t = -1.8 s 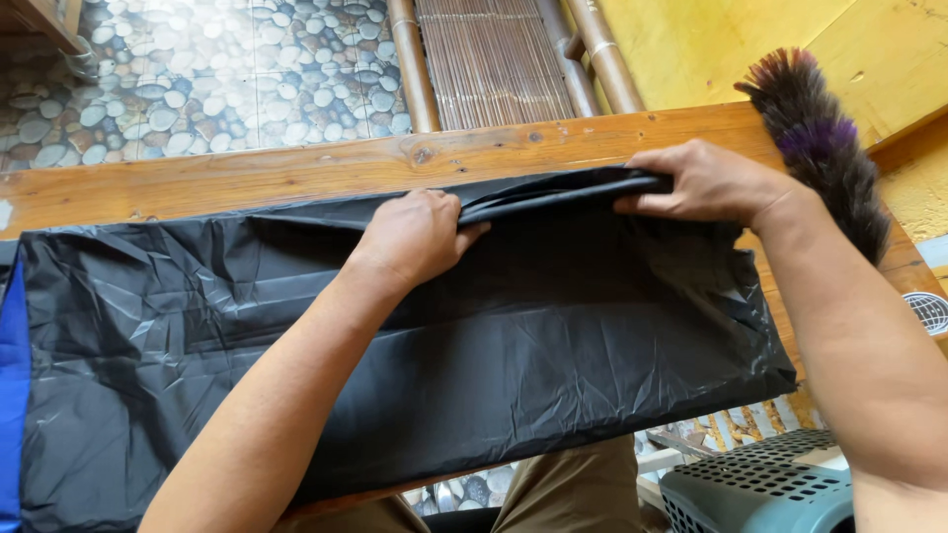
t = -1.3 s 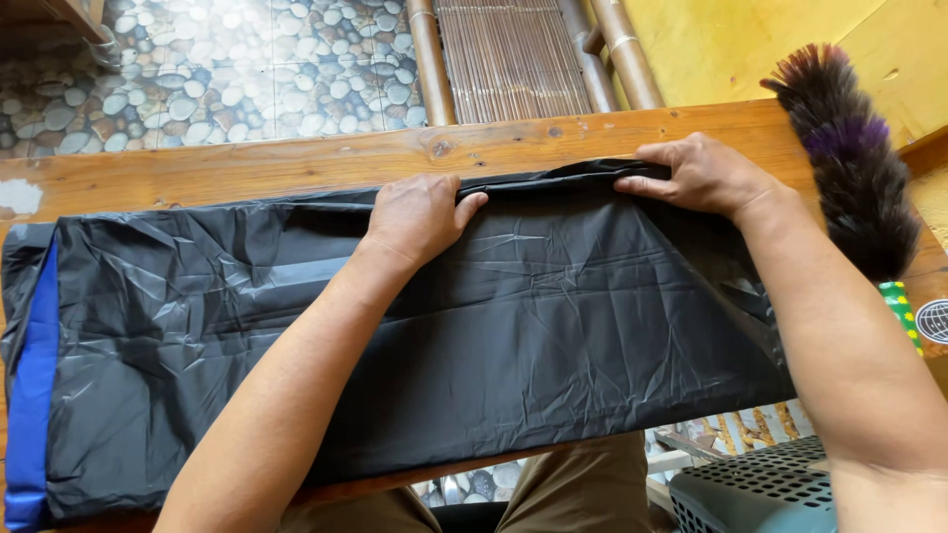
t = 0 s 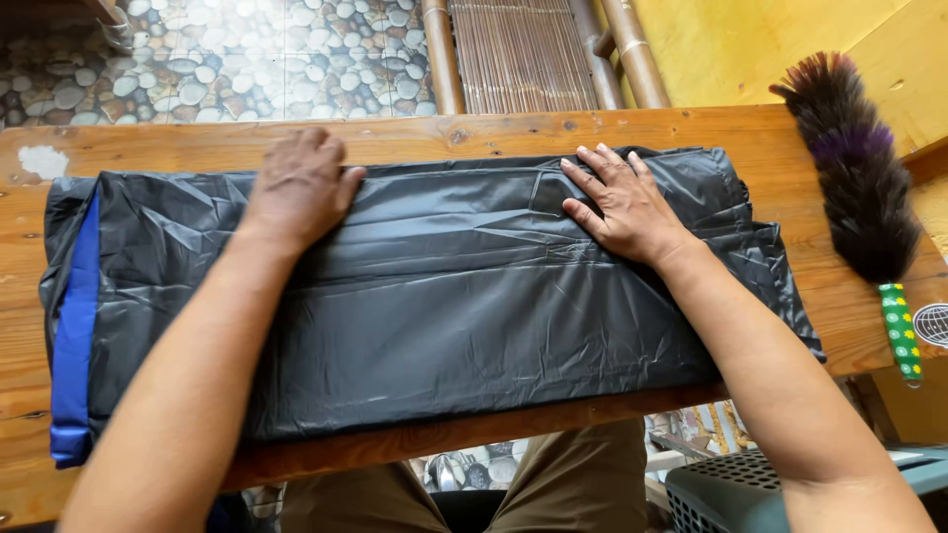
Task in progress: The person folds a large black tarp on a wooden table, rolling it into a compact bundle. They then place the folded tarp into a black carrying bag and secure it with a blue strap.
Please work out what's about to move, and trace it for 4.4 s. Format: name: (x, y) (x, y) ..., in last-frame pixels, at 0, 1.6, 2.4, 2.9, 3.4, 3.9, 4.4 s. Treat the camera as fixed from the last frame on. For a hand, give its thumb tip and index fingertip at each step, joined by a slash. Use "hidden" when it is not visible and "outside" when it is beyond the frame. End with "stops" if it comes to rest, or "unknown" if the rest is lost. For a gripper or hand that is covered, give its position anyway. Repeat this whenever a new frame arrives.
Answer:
black tarp with blue trim: (437, 293) (473, 268) (480, 249) (463, 271) (460, 270) (475, 255) (464, 261)
feather duster with green handle: (862, 192) hidden (170, 483) (639, 310) (708, 341) (344, 367) (579, 317)
left hand: (363, 173)/(339, 165) (151, 219)/(137, 173) (133, 233)/(151, 192) (157, 233)/(158, 197) (151, 230)/(157, 196) stops

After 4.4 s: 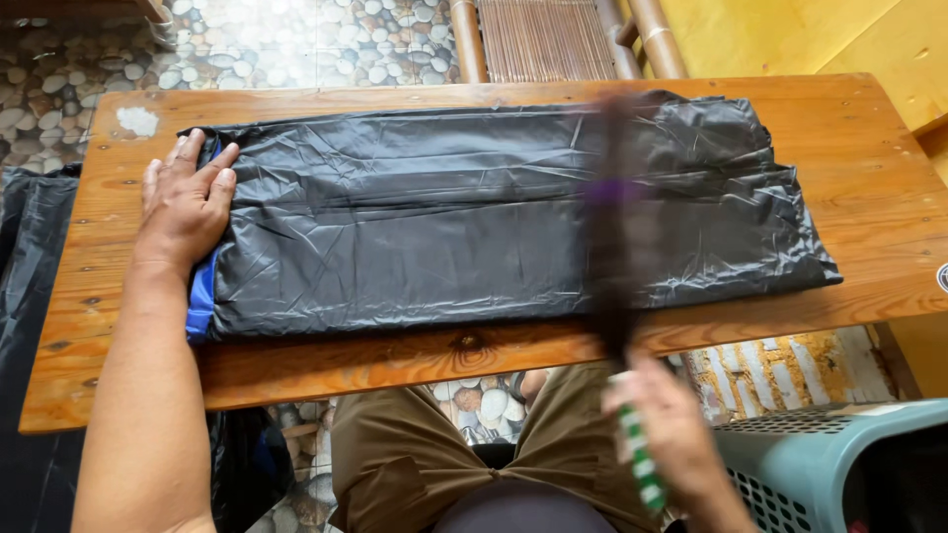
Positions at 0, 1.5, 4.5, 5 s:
black tarp with blue trim: (501, 216) (490, 220) (502, 220) (486, 123)
feather duster with green handle: (612, 252) (855, 148) stops
left hand: (231, 175)/(238, 150) (195, 241)/(193, 192) (202, 148)/(195, 147) (96, 52)/(98, 37)
right hand: (632, 385)/(627, 359) (790, 232)/(809, 177) (753, 158)/(748, 146) unknown

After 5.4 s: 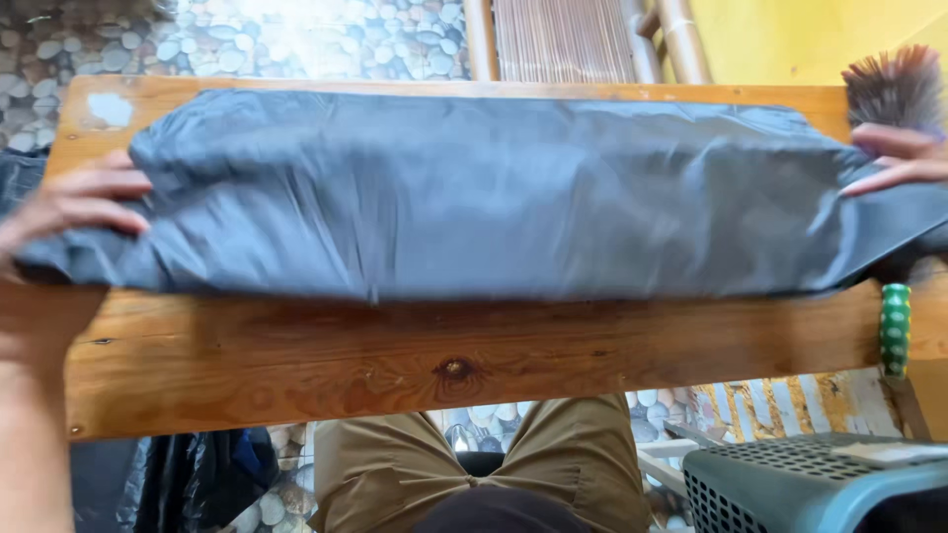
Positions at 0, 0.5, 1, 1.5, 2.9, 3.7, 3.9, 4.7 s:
black tarp with blue trim: (489, 192) (494, 215) (499, 208) (525, 211) (480, 222) (507, 218) (502, 229) (481, 186)
feather duster with green handle: (893, 163) (892, 191) (741, 148) (277, 329) (933, 142) stops
left hand: (118, 219)/(142, 227) (83, 330)/(166, 265) (194, 323)/(172, 276) (204, 318)/(188, 288) unknown

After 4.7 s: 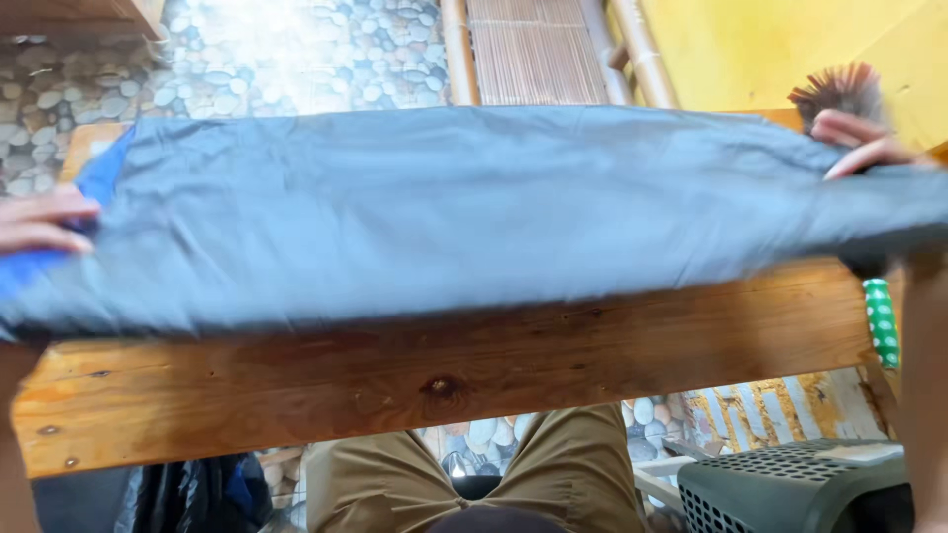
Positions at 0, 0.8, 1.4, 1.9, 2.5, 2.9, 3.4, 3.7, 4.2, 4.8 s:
black tarp with blue trim: (467, 215) (481, 263) (475, 279) (468, 288) (461, 283) (470, 284) (463, 291) (468, 287) (469, 291) (462, 294)
left hand: (88, 258)/(85, 247) (325, 204)/(324, 152) (499, 212)/(505, 177) (500, 241)/(504, 209) (503, 227)/(521, 173) (523, 208)/(530, 202) (527, 209)/(534, 207) (528, 209)/(537, 206) (534, 204)/(534, 206) (526, 222)/(546, 195)
right hand: (842, 175)/(832, 178) (673, 197)/(655, 130) (664, 200)/(665, 198) (682, 228)/(680, 235) (671, 230)/(653, 215) (690, 204)/(675, 184) (657, 184)/(669, 129) (676, 181)/(675, 147) (708, 241)/(698, 236) (727, 201)/(723, 171)

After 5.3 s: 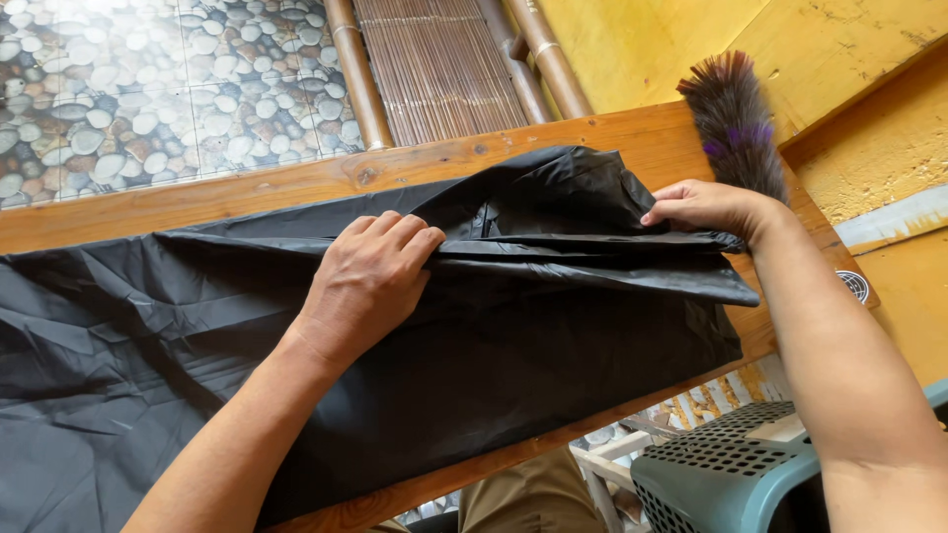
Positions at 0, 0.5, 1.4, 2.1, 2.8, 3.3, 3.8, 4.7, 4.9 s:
black tarp with blue trim: (370, 370) (369, 372) (368, 361) (376, 346) (370, 321) (369, 315) (363, 320) (355, 332) (366, 326)
left hand: (422, 271)/(432, 243) (416, 262)/(432, 246) (438, 250)/(434, 229) (428, 206)/(405, 207) (382, 197)/(358, 174) (325, 220)/(302, 203) (330, 219)/(308, 198) (359, 310)/(353, 307) (369, 317)/(356, 314)
right hand: (657, 218)/(644, 219) (627, 211)/(619, 176) (555, 197)/(556, 184) (581, 212)/(567, 175) (545, 182)/(566, 166) (506, 237)/(499, 178) (518, 410)/(450, 358) (513, 396)/(458, 351) (511, 381)/(463, 347)

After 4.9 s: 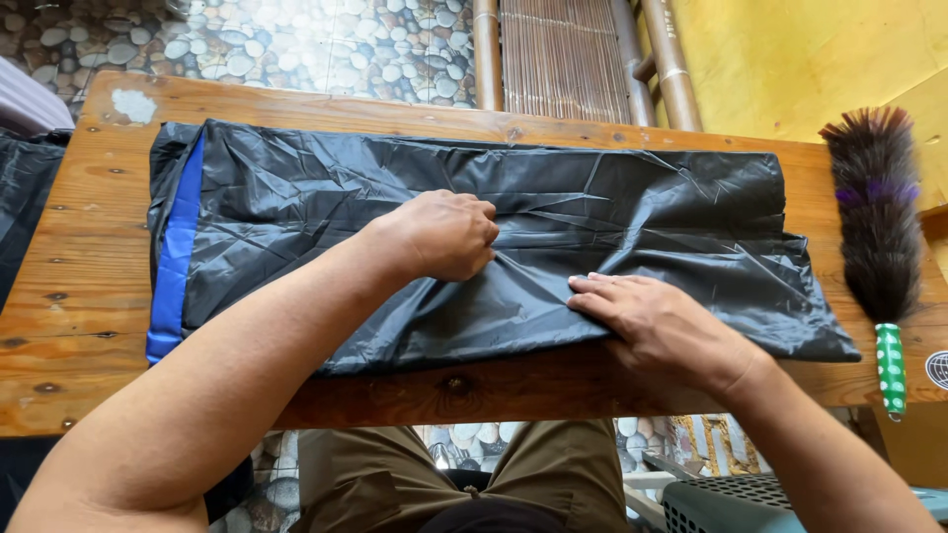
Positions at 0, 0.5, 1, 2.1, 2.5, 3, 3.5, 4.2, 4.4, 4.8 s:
black tarp with blue trim: (489, 259) (490, 224) (445, 205) (497, 180) (503, 191) (503, 198) (523, 204) (507, 202) stops
left hand: (492, 253)/(477, 250) (496, 233)/(470, 234) (99, 140)/(224, 211) (216, 159)/(193, 201) (212, 143)/(183, 191) (230, 154)/(192, 193) (249, 169)/(189, 100) (293, 168)/(251, 134) (294, 168)/(254, 134) (295, 161)/(259, 136)
right hand: (609, 344)/(573, 301) (603, 251)/(587, 227) (590, 212)/(579, 221) (835, 174)/(838, 168) (782, 187)/(794, 192) (759, 193)/(780, 200) (752, 193)/(779, 190) (753, 190)/(763, 190) (764, 189)/(790, 170) (502, 199)/(519, 156)

